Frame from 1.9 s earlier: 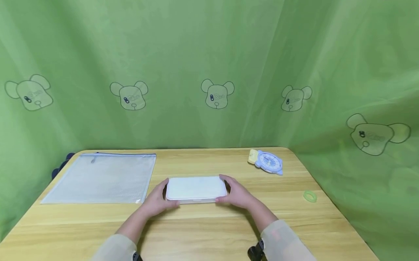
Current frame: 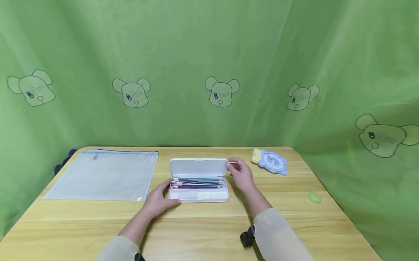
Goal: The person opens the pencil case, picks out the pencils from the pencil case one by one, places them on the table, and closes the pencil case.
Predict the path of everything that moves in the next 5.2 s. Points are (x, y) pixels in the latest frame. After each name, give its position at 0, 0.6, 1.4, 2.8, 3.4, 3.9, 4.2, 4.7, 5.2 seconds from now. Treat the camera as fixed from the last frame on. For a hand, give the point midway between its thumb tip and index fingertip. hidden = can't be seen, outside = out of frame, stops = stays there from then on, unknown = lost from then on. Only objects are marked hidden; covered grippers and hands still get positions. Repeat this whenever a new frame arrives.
dark blue pencil: hidden hidden hidden (198, 180) (240, 179) (264, 185) stops
right hand: (237, 161) (236, 156) (229, 166) (222, 181) (258, 181) (281, 187) (284, 187) (283, 184) (255, 179)

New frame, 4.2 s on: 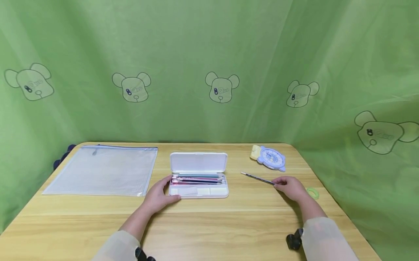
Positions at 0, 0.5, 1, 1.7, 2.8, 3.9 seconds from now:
red pencil: hidden hidden hidden hidden (199, 175) (259, 179)
right hand: (283, 183) (282, 180) (254, 175) (226, 178) (225, 178) (282, 184)

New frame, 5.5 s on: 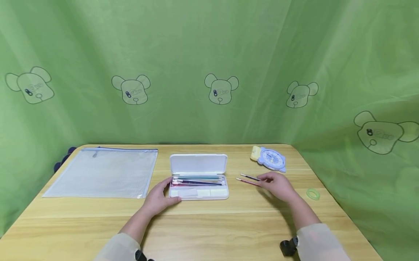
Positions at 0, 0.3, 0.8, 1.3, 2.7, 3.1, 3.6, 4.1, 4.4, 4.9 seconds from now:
dark blue pencil: hidden hidden (198, 182) (198, 183) (231, 172) (252, 178) (262, 188) (262, 192) stops
right hand: (267, 180) (250, 176) (228, 179) (223, 181) (251, 175) (269, 182) (280, 191) (282, 195) (282, 194) (266, 185)

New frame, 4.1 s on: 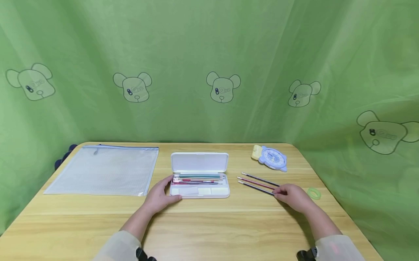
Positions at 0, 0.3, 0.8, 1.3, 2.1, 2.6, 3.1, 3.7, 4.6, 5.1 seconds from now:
teal pencil: hidden hidden hidden hidden hidden hidden (199, 176) (200, 175) (245, 178) (262, 188)
right hand: (283, 195) (283, 194) (267, 184) (241, 177) (224, 178) (224, 180) (223, 179) (227, 175) (268, 180) (286, 192)

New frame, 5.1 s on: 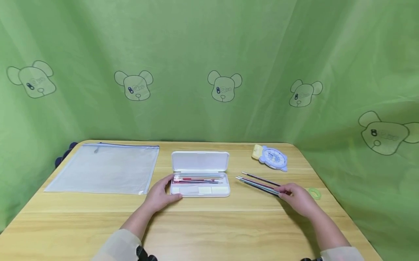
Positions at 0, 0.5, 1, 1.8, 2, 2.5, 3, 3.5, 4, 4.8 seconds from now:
teal pencil: hidden hidden hidden hidden hidden (200, 175) (200, 175) (200, 175) (201, 175) (239, 177)
right hand: (286, 192) (286, 198) (283, 196) (239, 176) (230, 176) (225, 178) (224, 178) (224, 177) (226, 175) (261, 181)

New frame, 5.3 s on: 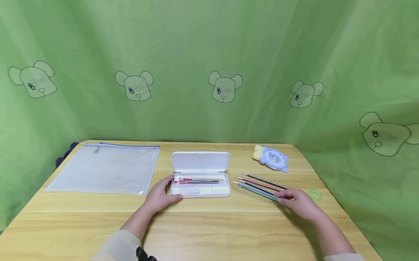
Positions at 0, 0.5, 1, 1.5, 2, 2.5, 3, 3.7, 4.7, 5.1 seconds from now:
teal pencil: (262, 194) (265, 199) stops
yellow pencil: (199, 180) (199, 180) (199, 180) (199, 180) (199, 180) (199, 180) (199, 180) (200, 179) (206, 172) (221, 171)
right hand: (284, 197) (289, 204) (288, 206) (270, 191) (240, 178) (226, 177) (224, 178) (224, 178) (231, 173) (247, 174)

